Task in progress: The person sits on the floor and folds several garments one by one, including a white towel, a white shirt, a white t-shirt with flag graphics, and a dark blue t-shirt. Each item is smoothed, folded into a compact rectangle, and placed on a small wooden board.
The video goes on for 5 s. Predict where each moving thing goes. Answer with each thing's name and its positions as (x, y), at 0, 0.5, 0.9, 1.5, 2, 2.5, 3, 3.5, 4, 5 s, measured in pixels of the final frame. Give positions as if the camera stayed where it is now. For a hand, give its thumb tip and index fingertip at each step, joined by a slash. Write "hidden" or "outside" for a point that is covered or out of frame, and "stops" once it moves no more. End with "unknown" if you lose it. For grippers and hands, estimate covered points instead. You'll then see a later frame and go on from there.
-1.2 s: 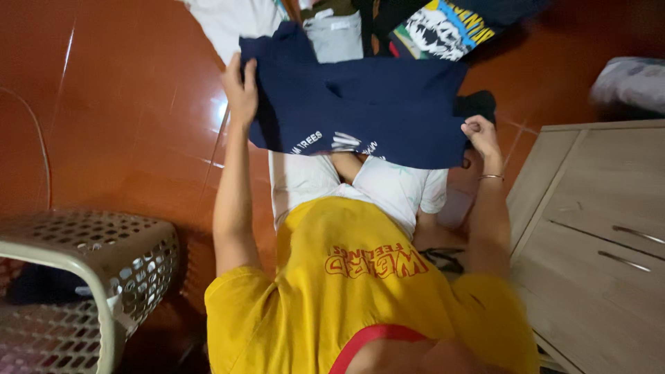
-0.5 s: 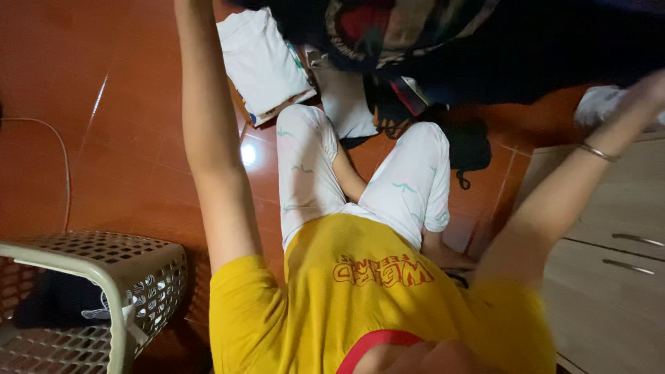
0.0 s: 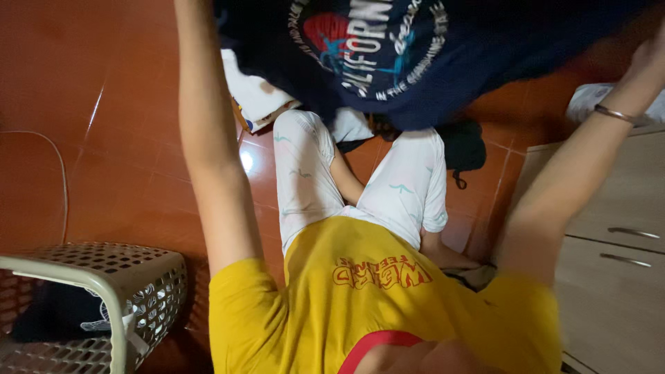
dark blue t-shirt: hidden (387, 44) (354, 132) (355, 149) (363, 148) (359, 143) (368, 139) (372, 146) (363, 171) (362, 169)

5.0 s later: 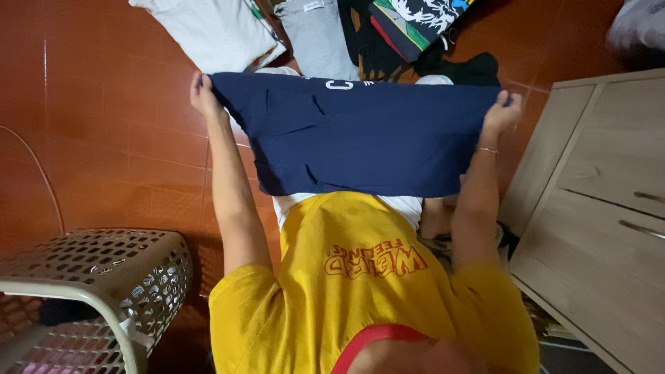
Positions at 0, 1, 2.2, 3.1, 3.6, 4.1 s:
dark blue t-shirt: (359, 135) (356, 135) (365, 121) (350, 119) (354, 121) (346, 116)
left hand: (205, 69)/(196, 62) (288, 181)/(276, 160) (263, 97)/(256, 85) (228, 119)/(221, 128) (259, 94)/(247, 81) (229, 128)/(234, 124)
right hand: (507, 84)/(517, 83) (420, 186)/(420, 172) (490, 113)/(486, 112) (480, 119)/(481, 126) (341, 113)/(337, 102) (308, 130)/(301, 127)

